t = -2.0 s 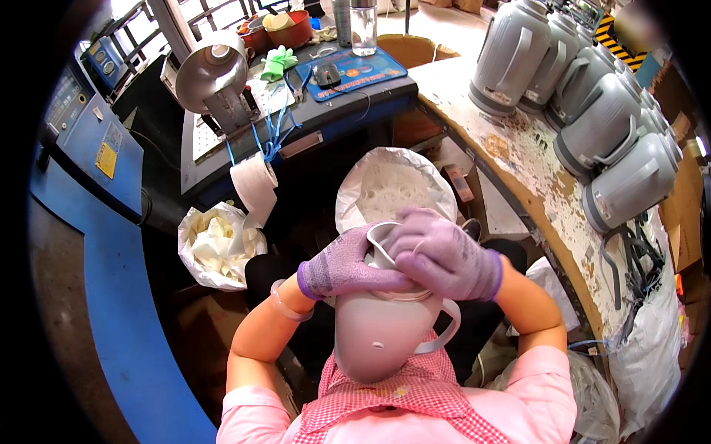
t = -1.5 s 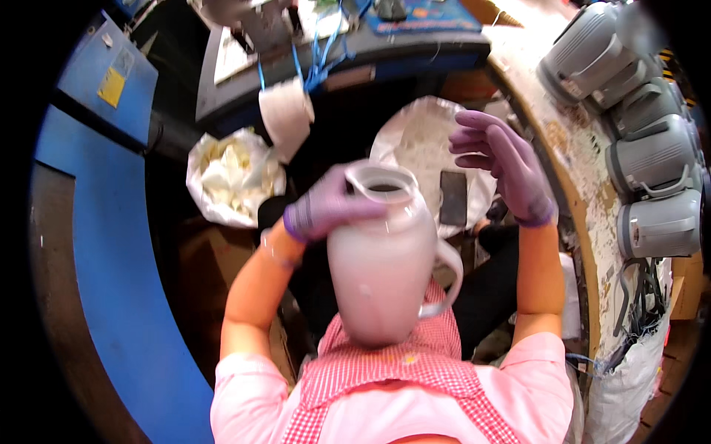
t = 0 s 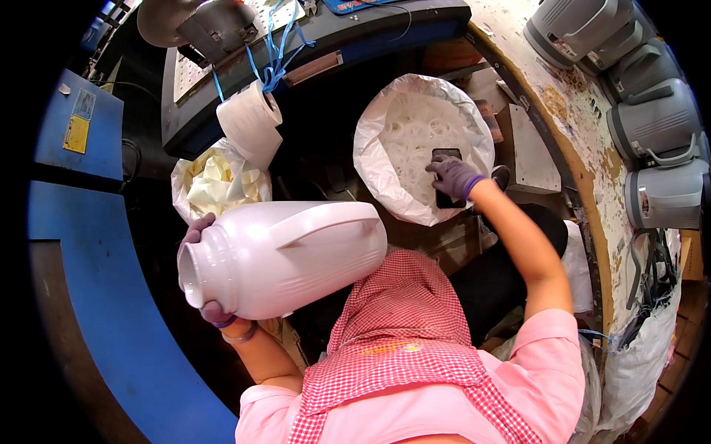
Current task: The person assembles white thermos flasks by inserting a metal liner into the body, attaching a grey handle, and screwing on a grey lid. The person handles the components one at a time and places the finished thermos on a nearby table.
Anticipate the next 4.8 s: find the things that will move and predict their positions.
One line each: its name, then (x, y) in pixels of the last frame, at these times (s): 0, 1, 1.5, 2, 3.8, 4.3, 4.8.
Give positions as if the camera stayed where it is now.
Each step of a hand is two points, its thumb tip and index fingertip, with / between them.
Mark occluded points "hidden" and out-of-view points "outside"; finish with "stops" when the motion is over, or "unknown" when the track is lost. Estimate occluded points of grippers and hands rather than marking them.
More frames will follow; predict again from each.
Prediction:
white thermos body: (283, 259) (362, 251) (320, 204) (362, 181) (370, 188) (372, 186) (353, 194)
small printed sticker: hidden hidden hidden hidden (391, 120) (396, 125) (417, 98)
left hand: (207, 315)/(196, 226) (422, 269)/(393, 225) (345, 255)/(243, 214) (365, 265)/(315, 228) (368, 264)/(325, 234) (366, 264)/(326, 233) (270, 271)/(255, 229)
right hand: (433, 176)/(431, 164) (408, 266)/(392, 253) (528, 191)/(507, 138) (326, 105)/(315, 73) (410, 121)/(412, 128) (416, 121)/(423, 115) (463, 137)/(451, 102)

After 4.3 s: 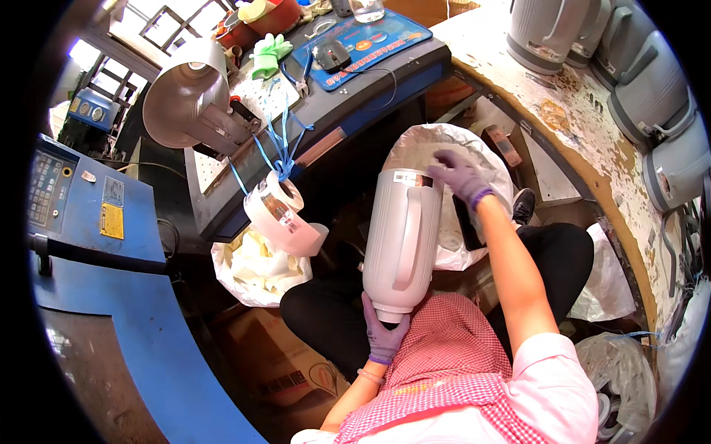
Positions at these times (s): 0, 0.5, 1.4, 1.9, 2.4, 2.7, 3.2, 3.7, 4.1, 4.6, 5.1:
white thermos body: (402, 242) (379, 262) (218, 41) (188, 95) stops
white thermos body: (185, 94) (185, 94) (126, 224) (213, 313) (387, 351) (398, 362) (481, 346) (434, 402) (415, 403) (430, 414) (443, 384)
grey U-shaped handle: (670, 250) hidden hidden hidden hidden (669, 256) (635, 188) (427, 270) (440, 170) (404, 253) (439, 252)
small printed sticker: (412, 179) (416, 165) hidden hidden hidden hidden hidden hidden hidden hidden hidden
left hand: (407, 316)/(365, 293) (314, 338)/(296, 300) (177, 260)/(185, 251) (302, 355)/(263, 341) (300, 332)/(300, 258) (267, 367)/(253, 286) (461, 335)/(457, 297) (417, 407)/(377, 395) (408, 419)/(354, 398) (426, 429)/(382, 437) (431, 385)/(420, 353)
right hand: (429, 172)/(435, 163) (468, 190)/(446, 163) (246, 34)/(254, 40) (217, 152)/(217, 109) (460, 332)/(449, 285) (656, 257)/(665, 247) (594, 305)/(603, 290) (526, 311)/(523, 290) (489, 256)/(482, 304) (449, 308)/(447, 339) (518, 290)/(506, 332)

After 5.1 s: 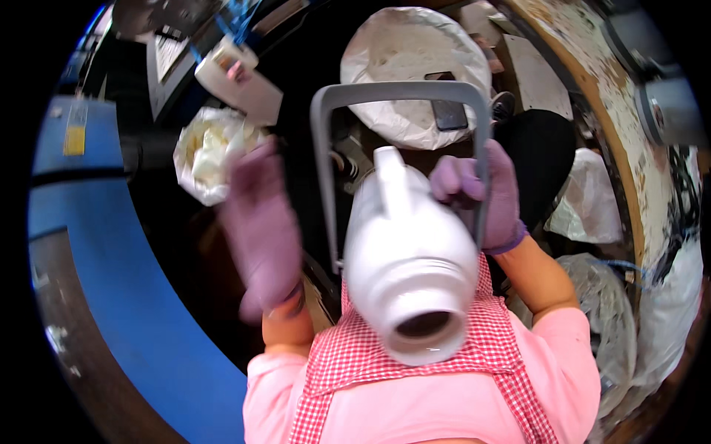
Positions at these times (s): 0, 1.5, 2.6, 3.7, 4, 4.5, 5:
white thermos body: (409, 261) (428, 181) (342, 171) (504, 205) (607, 227) (583, 353) (463, 127)
grey U-shaped handle: (400, 91) (212, 268) (227, 273) (241, 236) (174, 245) (195, 148) (216, 99)
grey round screw-on lid: hidden hidden (511, 185) (591, 209) (581, 139) (491, 271) (553, 143)
small printed sticker: hidden (539, 176) hidden hidden (557, 151) hidden hidden
left hand: (389, 246)/(374, 198) (275, 193)/(245, 140) (240, 221)/(226, 201) (262, 196)/(273, 162) (260, 225)/(222, 187) (288, 194)/(276, 137) (223, 147)/(238, 125)
right hand: (496, 140)/(484, 196) (596, 278)/(604, 275) (539, 205)/(531, 178) (571, 239)/(582, 198) (573, 214)/(572, 149) (531, 339)/(537, 324) (536, 252)/(591, 144)

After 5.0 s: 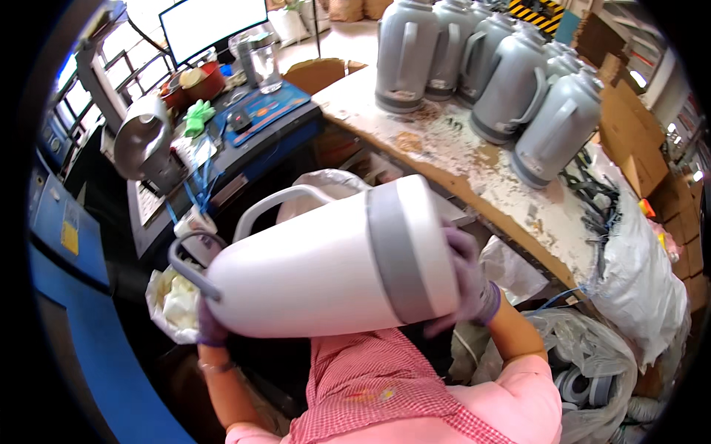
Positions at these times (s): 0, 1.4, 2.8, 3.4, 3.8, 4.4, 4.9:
white thermos body: (322, 266) (460, 78) stops
grey round screw-on lid: (411, 250) (437, 140) (445, 121) stops
white woven sack: (635, 266) (635, 266) (635, 266) (635, 266) (635, 266) (651, 288) (654, 285)
left hand: (194, 293)/(204, 277) (306, 297)/(289, 255) (334, 291)/(349, 256) (347, 294)/(366, 263) (345, 300)/(360, 268) (317, 303)/(322, 268) (345, 295)/(352, 260)
right hand: (425, 325)/(426, 239) (473, 104)/(468, 107) (572, 365)/(563, 373) (559, 428)/(568, 443) (566, 399)/(581, 396) (643, 267)/(648, 269) (598, 279)/(611, 285)

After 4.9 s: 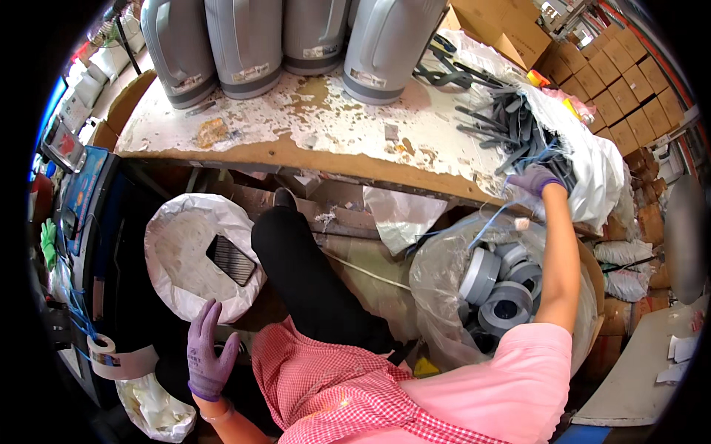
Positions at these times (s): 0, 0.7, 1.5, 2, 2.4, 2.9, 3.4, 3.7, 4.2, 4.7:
white thermos body: hidden hidden hidden outside outside (203, 433) (216, 405) (226, 412) (198, 413) (171, 412)
bunch of grey handles: (447, 69) (461, 79) (485, 129) (487, 133) (488, 136) stops
plastic moulding offcut with stem: hidden hidden hidden hidden hidden hidden (163, 363) (150, 327) (135, 187) hidden
left hand: (234, 340)/(216, 304) (222, 335)/(205, 312) (201, 391)/(178, 367) outside outside outside/(215, 421) (175, 389)/(160, 342) (204, 364)/(175, 327) (187, 405)/(155, 352) (196, 424)/(151, 415)
right hand: (512, 175)/(531, 174) (435, 82)/(437, 73) (487, 164)/(485, 135) (369, 181)/(359, 163) (258, 275)/(246, 269) (243, 420)/(193, 386) (231, 349)/(183, 313) (210, 391)/(182, 367) (109, 168)/(106, 156) (181, 233)/(181, 225)

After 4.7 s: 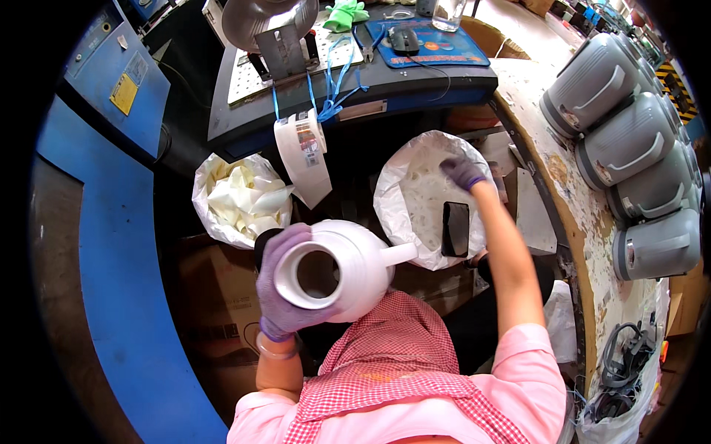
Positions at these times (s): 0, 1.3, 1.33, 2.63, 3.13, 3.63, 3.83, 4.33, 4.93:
white thermos body: (337, 270) (379, 273) (378, 273) (384, 224) (388, 233) (388, 233) (381, 252) (382, 235) (379, 239)
small printed sticker: hidden hidden hidden hidden hidden (313, 140) (329, 174) (421, 180) (410, 184)
left hand: (344, 304)/(303, 241) (423, 297)/(411, 250) (425, 299)/(412, 251) (370, 280)/(328, 242) (374, 308)/(340, 270) (373, 306)/(339, 268) (373, 307)/(340, 270) (369, 308)/(335, 272) (366, 308)/(330, 273)
right hand: (436, 164)/(440, 158) (418, 294)/(406, 284) (416, 294)/(406, 283) (443, 198)/(440, 175) (318, 138)/(315, 130) (308, 127)/(310, 121) (354, 191)/(351, 181) (438, 186)/(434, 190) (426, 190)/(431, 192)

